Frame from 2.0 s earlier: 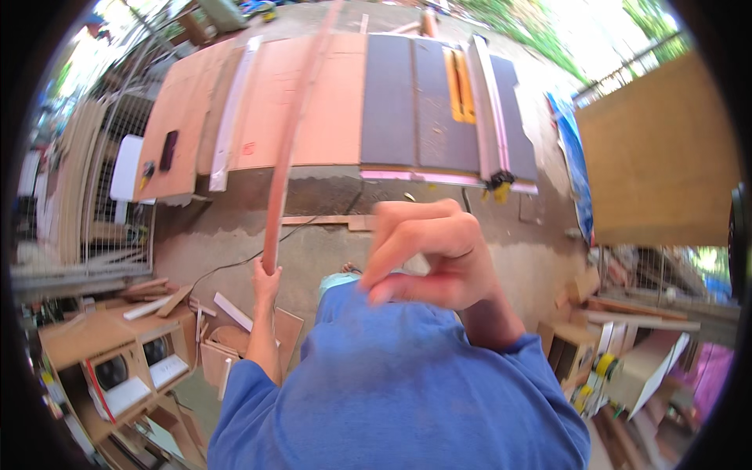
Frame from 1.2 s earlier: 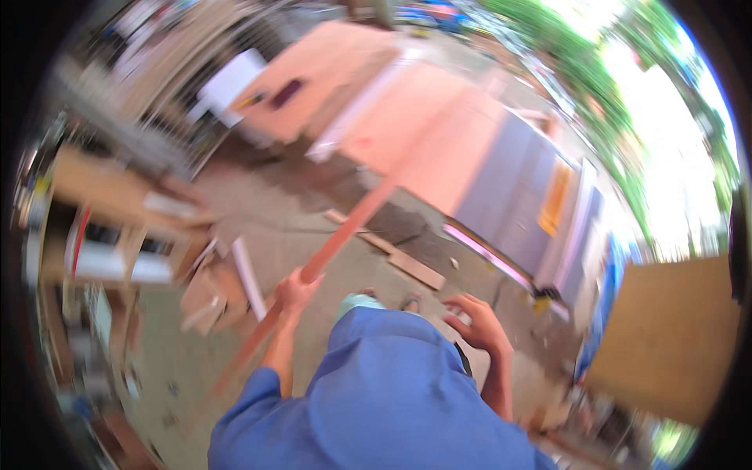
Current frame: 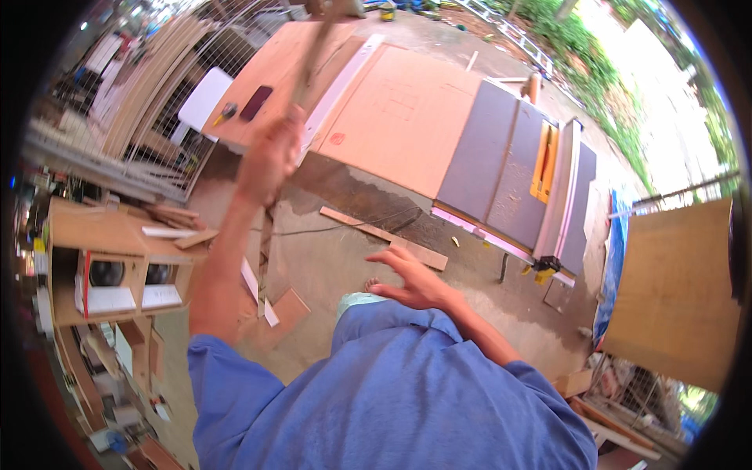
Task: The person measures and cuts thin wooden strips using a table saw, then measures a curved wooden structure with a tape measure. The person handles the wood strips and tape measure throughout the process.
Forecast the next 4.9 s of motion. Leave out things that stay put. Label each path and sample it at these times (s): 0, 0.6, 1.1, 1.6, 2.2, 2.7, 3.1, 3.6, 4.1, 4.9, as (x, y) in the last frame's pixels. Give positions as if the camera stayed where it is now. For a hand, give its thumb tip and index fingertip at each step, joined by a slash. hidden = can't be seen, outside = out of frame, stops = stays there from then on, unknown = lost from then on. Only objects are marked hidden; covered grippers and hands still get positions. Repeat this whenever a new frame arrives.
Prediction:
long thin wooden strip: (286, 135) (396, 31) (398, 94) (352, 107) (414, 124) (426, 133) (433, 149) (432, 192) (427, 196) (404, 150)
right hand: (375, 293)/(371, 259) (409, 201)/(421, 191) (459, 247)/(476, 244) (437, 194)/(446, 173) (441, 146)/(452, 132) (454, 162)/(466, 152) (464, 186)/(476, 176) (454, 235)/(470, 228) (452, 251)/(469, 247) (448, 261)/(463, 256)

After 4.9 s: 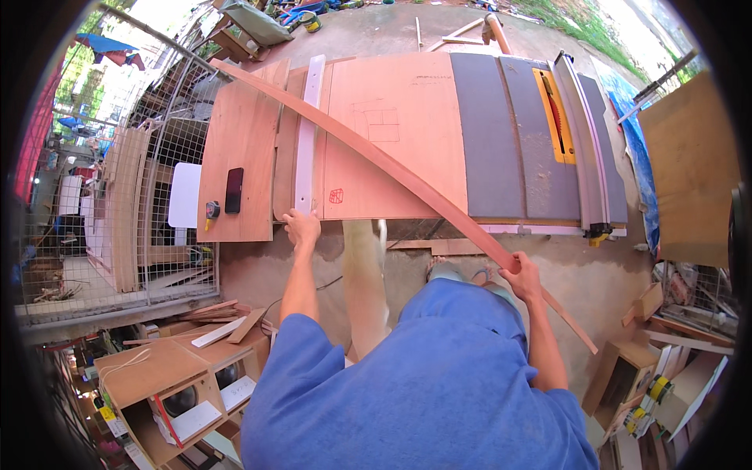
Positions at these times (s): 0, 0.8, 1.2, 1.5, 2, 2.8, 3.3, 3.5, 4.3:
long thin wooden strip: (405, 176) (436, 215) (438, 221) (408, 232) (404, 251) (426, 228) (422, 227) (424, 224) (418, 228)
aluminium table saw rip fence: (584, 141) (584, 141) (584, 141) (584, 141) (584, 141) (584, 141) (584, 162) (578, 148) (571, 143)
left hand: (313, 212)/(293, 214) (402, 197)/(385, 179) (470, 204)/(452, 180) (452, 201)/(435, 175) (447, 215)/(422, 195) (468, 200)/(444, 179) (467, 200)/(443, 179) (468, 201)/(444, 181) (466, 205)/(442, 185)
right hand: (502, 272)/(513, 258) (498, 278)/(513, 267) (575, 271)/(575, 271) (627, 221)/(620, 218) (593, 181)/(583, 180) (610, 207)/(603, 204) (583, 253)/(588, 239) (573, 238)/(588, 234) (571, 242)/(576, 240)

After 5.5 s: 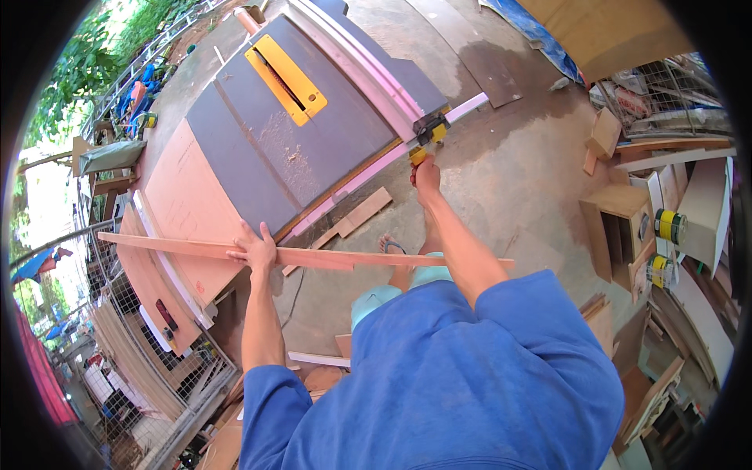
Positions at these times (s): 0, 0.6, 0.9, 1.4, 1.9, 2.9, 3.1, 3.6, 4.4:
aluminium table saw rip fence: (364, 56) (385, 36) (377, 33) (386, 29) (408, 19) (422, 21) (439, 19) (437, 8) (433, 10)
right hand: (424, 154)/(410, 163) (425, 144)/(423, 150) (428, 141)/(418, 145) (431, 145)/(419, 147) (416, 157)/(422, 150) (410, 155)/(420, 150) (420, 147)/(411, 160) (465, 106)/(458, 106) (476, 80)/(470, 78)

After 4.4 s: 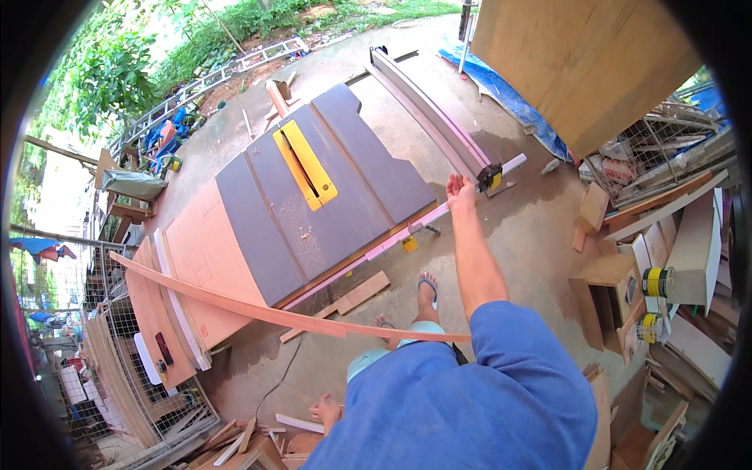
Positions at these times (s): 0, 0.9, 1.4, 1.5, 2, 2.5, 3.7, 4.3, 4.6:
long thin wooden strip: (276, 316) (276, 316) (276, 316) (276, 316) (276, 316) (276, 316) (276, 316) (244, 306) (232, 309)
aluminium table saw rip fence: (431, 112) (429, 102) (441, 112) (441, 112) (440, 116) (467, 114) (479, 103) (455, 94) (455, 94)
left hand: (333, 404)/(329, 394) (329, 406)/(322, 400) (324, 396)/(318, 390) (322, 391)/(316, 385) (334, 407)/(328, 400) (324, 406)/(318, 398) (320, 402)/(316, 394) (317, 363)/(310, 357) (272, 327)/(261, 310)
right hand: (465, 175)/(461, 174) (478, 165)/(472, 167) (453, 218)/(456, 214) (441, 234)/(453, 226) (403, 243)/(414, 239) (411, 242)/(399, 246) (422, 239)/(412, 244) (385, 319)/(394, 306) (380, 330)/(387, 321)

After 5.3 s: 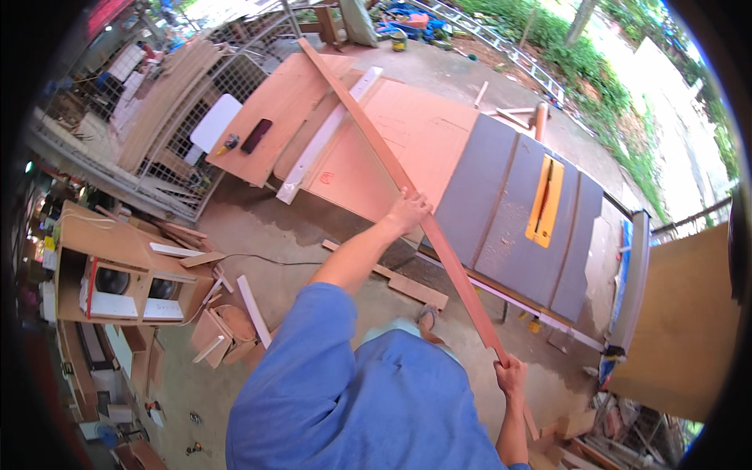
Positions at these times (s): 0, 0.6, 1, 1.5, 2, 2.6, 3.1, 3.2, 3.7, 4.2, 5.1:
long thin wooden strip: (410, 194) (402, 177) (384, 139) (344, 86) (344, 86) (344, 86) (344, 86) (344, 86) (344, 86) (344, 86) (447, 197)
black smartphone: (256, 135) (256, 135) (256, 135) (256, 135) (264, 138) (124, 238) (83, 289) (84, 280) hidden hidden hidden
left hand: (414, 218)/(428, 207) (401, 241)/(397, 223) (318, 219)/(303, 207) (260, 151)/(242, 137) (264, 154)/(250, 148) (137, 245)/(129, 249) (89, 291)/(89, 302) (91, 280)/(91, 291) (94, 261)/(89, 264) (206, 196)/(205, 185) (333, 133)/(346, 103)
right hand: (499, 363)/(503, 363) (522, 344)/(527, 337) (523, 326)/(525, 323) (458, 286)/(467, 281) (421, 333)/(428, 331) (296, 242)/(301, 240) (272, 240)/(278, 241) (280, 230)/(286, 231) (283, 267)/(290, 270) (354, 234)/(369, 228) (419, 183)/(431, 170)

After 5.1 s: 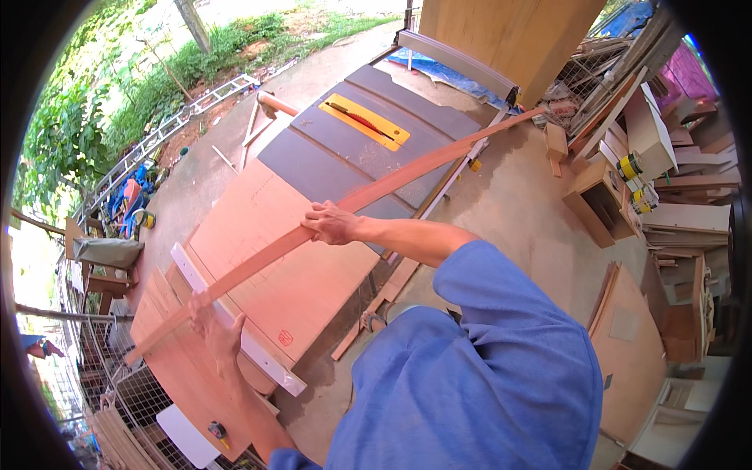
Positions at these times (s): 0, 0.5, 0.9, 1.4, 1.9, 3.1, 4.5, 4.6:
long thin wooden strip: (323, 221) (290, 271) (282, 270) (306, 257) (304, 239) (302, 227) (291, 247) (294, 239)
left hand: (238, 320)/(209, 295) (253, 309)/(244, 294) (265, 300)/(256, 287) (266, 308)/(261, 297) (275, 291)/(261, 273) (328, 214)/(310, 204) (327, 221)/(309, 218) (329, 219)/(310, 216)
right hand: (313, 242)/(303, 226) (316, 243)/(312, 241) (332, 240)/(317, 228) (328, 236)/(318, 231) (311, 243)/(298, 232) (469, 238)/(467, 241) (408, 242)/(397, 240) (404, 240)/(395, 240)

